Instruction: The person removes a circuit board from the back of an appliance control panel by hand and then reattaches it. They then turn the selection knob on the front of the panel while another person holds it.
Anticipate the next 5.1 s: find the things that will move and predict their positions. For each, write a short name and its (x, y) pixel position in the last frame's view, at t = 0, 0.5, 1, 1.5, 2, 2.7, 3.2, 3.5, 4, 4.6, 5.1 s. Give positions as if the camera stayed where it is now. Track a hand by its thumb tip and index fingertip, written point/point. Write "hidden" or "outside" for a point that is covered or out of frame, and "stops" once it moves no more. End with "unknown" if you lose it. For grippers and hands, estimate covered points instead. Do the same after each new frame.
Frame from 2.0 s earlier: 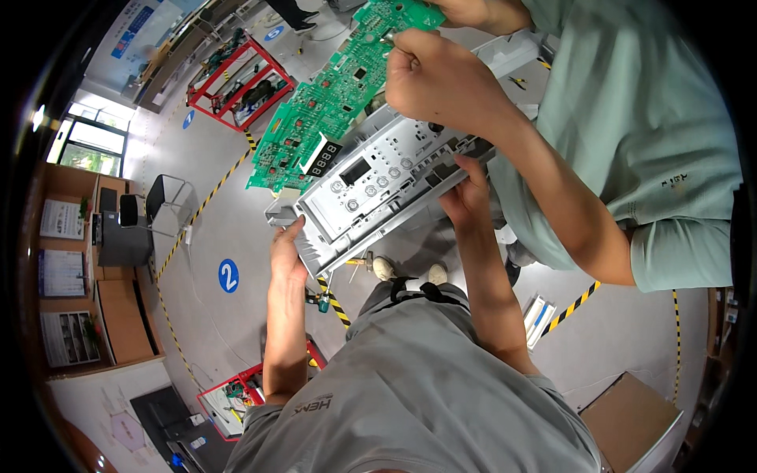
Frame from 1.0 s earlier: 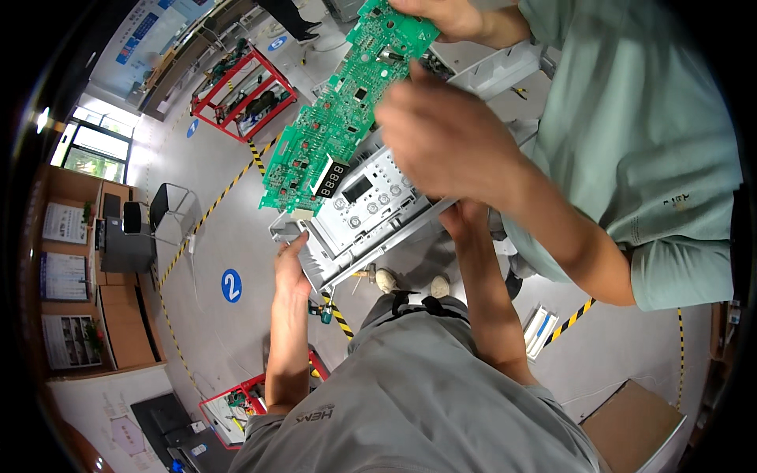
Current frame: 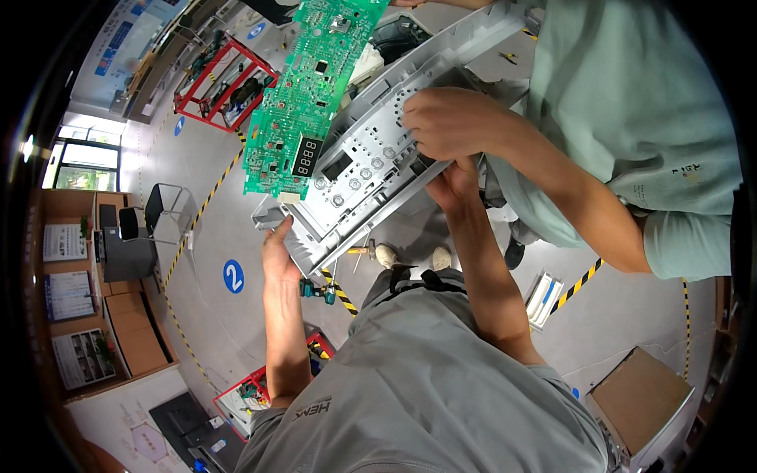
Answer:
right hand: (452, 135)/(431, 123) (450, 134)/(428, 124) (451, 132)/(431, 123) (445, 140)/(430, 124) (446, 142)/(433, 122) (448, 139)/(434, 117) (440, 146)/(431, 125) (451, 144)/(433, 129) (441, 149)/(431, 129) (441, 149)/(433, 127) (448, 145)/(440, 120)

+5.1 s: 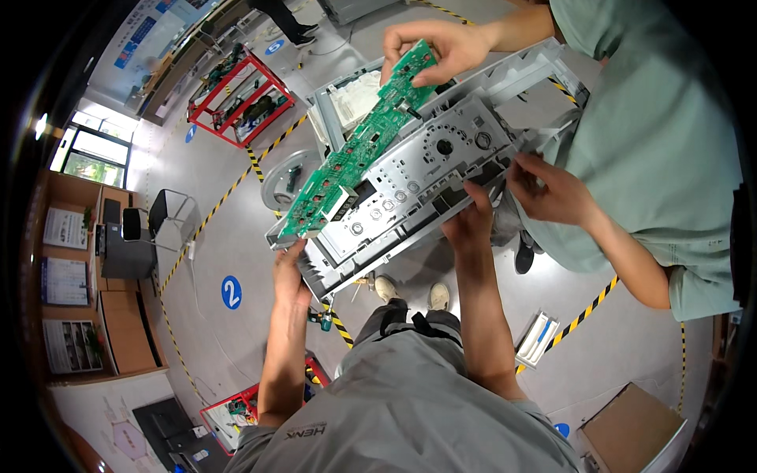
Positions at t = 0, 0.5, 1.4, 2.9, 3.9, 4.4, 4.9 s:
right hand: (466, 184)/(459, 159) (470, 171)/(451, 154) (477, 172)/(455, 149) (472, 165)/(452, 145) (483, 178)/(443, 151) (494, 175)/(451, 149) (491, 176)/(453, 150)

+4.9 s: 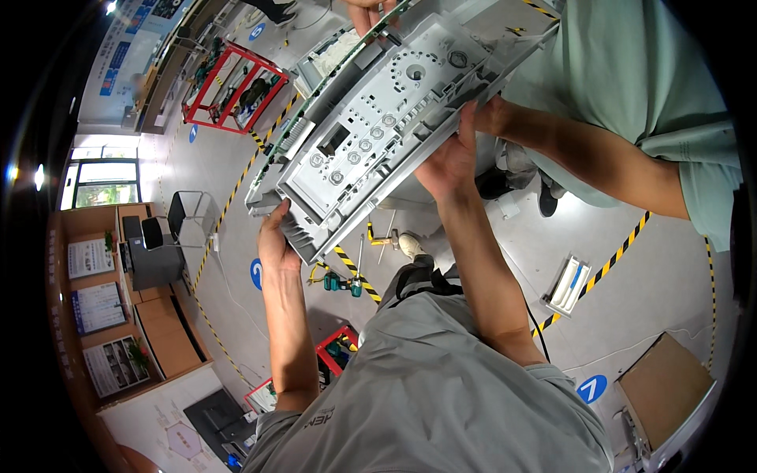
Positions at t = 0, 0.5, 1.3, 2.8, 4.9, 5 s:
green circuit board: (319, 88) (319, 88) (319, 88) (319, 88) (292, 64) (291, 62)
left hand: (286, 204)/(287, 192) (285, 203)/(283, 193) (285, 200)/(293, 189) (215, 99)/(197, 74) (278, 78)/(273, 78) (281, 77)/(278, 78)
right hand: (474, 105)/(426, 85) (476, 104)/(429, 84) (479, 101)/(431, 82) (449, 98)/(421, 86) (445, 108)/(416, 88) (443, 108)/(417, 89)

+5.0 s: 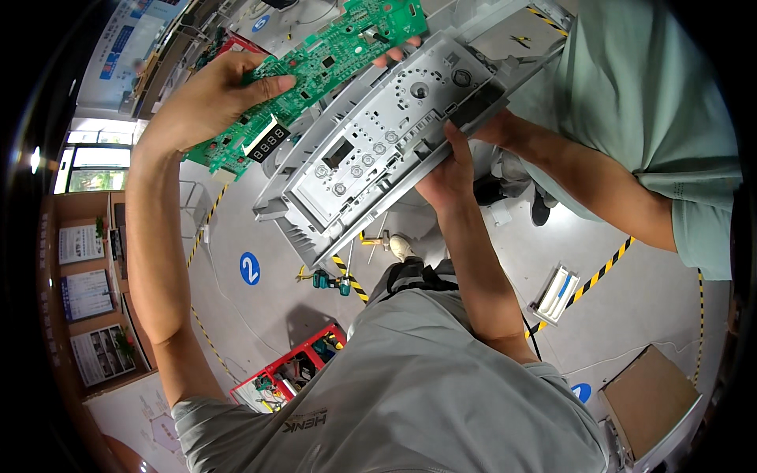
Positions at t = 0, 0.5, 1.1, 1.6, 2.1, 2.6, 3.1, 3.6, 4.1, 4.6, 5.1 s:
gray plastic control panel housing: (389, 128) (390, 129) (389, 128) (388, 127) (408, 128) (413, 114) (401, 95) (376, 103) (358, 120) (338, 119) (350, 106)
green circuit board: (307, 79) (308, 79) (314, 80) (339, 89) (381, 108) (384, 99) (363, 93) (333, 101) (315, 117) (296, 108) (306, 100)
left hand: (294, 89)/(289, 87) (296, 89)/(285, 83) (305, 93)/(289, 91) (331, 120)/(327, 92) (367, 132)/(358, 94) (384, 126)/(375, 99) (352, 112)/(350, 86) (335, 111)/(353, 48) (307, 127)/(358, 48) (285, 130)/(333, 38) (288, 135)/(335, 42)
right hand: (447, 126)/(422, 103) (449, 124)/(422, 103) (450, 125)/(425, 100) (447, 118)/(425, 96) (448, 109)/(430, 88) (465, 95)/(430, 74) (454, 77)/(416, 56) (438, 64)/(388, 50) (422, 70)/(378, 49) stops

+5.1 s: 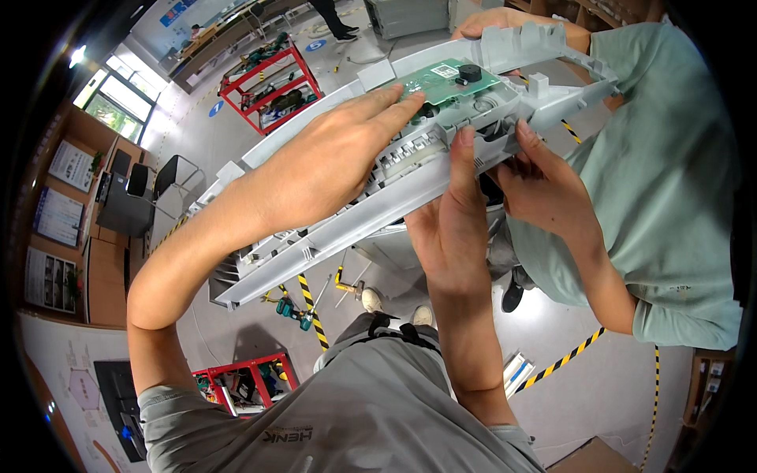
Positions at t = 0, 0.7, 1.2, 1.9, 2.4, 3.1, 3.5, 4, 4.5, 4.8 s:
gray plastic control panel housing: (408, 144) (407, 143) (409, 146) (411, 151) (412, 152) (360, 197) (350, 206) (345, 199) (338, 197) (337, 193)
green circuit board: (376, 125) (376, 125) (380, 126) (381, 136) (390, 155) (345, 214) (342, 221) (333, 215) (325, 213) (323, 210)
left hand: (350, 146)/(419, 91) (352, 149)/(420, 93) (355, 149)/(423, 95) (366, 152)/(422, 105) (384, 139)/(400, 114) (311, 223)/(333, 191) (319, 236)/(326, 204) (305, 240)/(304, 206) (302, 236)/(302, 202) (295, 239)/(293, 200)

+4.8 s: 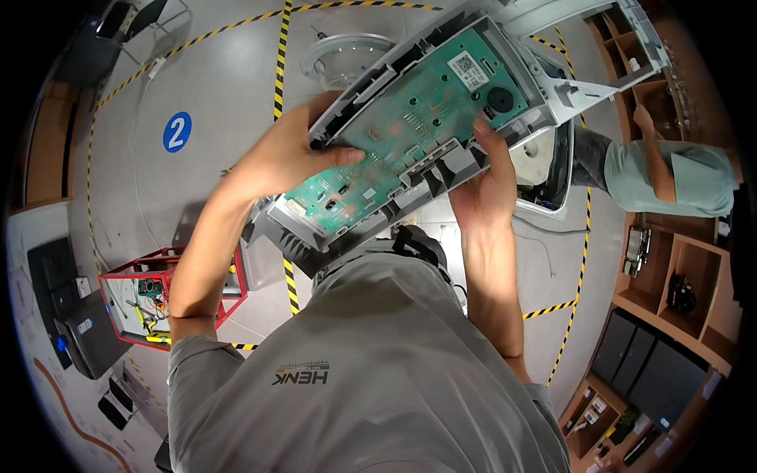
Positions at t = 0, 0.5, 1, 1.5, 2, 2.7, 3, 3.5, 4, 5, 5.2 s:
gray plastic control panel housing: (428, 125) (431, 114) (430, 114) (434, 109) (429, 97) (427, 111) (426, 112) (429, 115) (427, 123) (435, 142) (440, 150)
green circuit board: (402, 136) (405, 129) (406, 128) (408, 124) (408, 119) (406, 129) (407, 130) (409, 129) (407, 137) (408, 156) (413, 160)
left hand: (357, 158)/(360, 105) (384, 142)/(373, 39) (414, 92)/(405, 46) (436, 67)/(419, 44) (433, 67)/(432, 47) (431, 86)/(430, 59) (435, 88)/(431, 64) (437, 90)/(429, 62) (437, 96)/(426, 68) (386, 77)/(385, 71) (249, 127)/(260, 115)
right hand: (483, 125)/(469, 103) (478, 122)/(469, 94) (477, 117)/(468, 92) (474, 125)/(471, 96) (464, 135)/(462, 99) (452, 125)/(455, 104) (451, 126)/(457, 104) (458, 130)/(458, 105) (461, 139)/(454, 110) (465, 150)/(455, 128) (482, 155)/(468, 139)

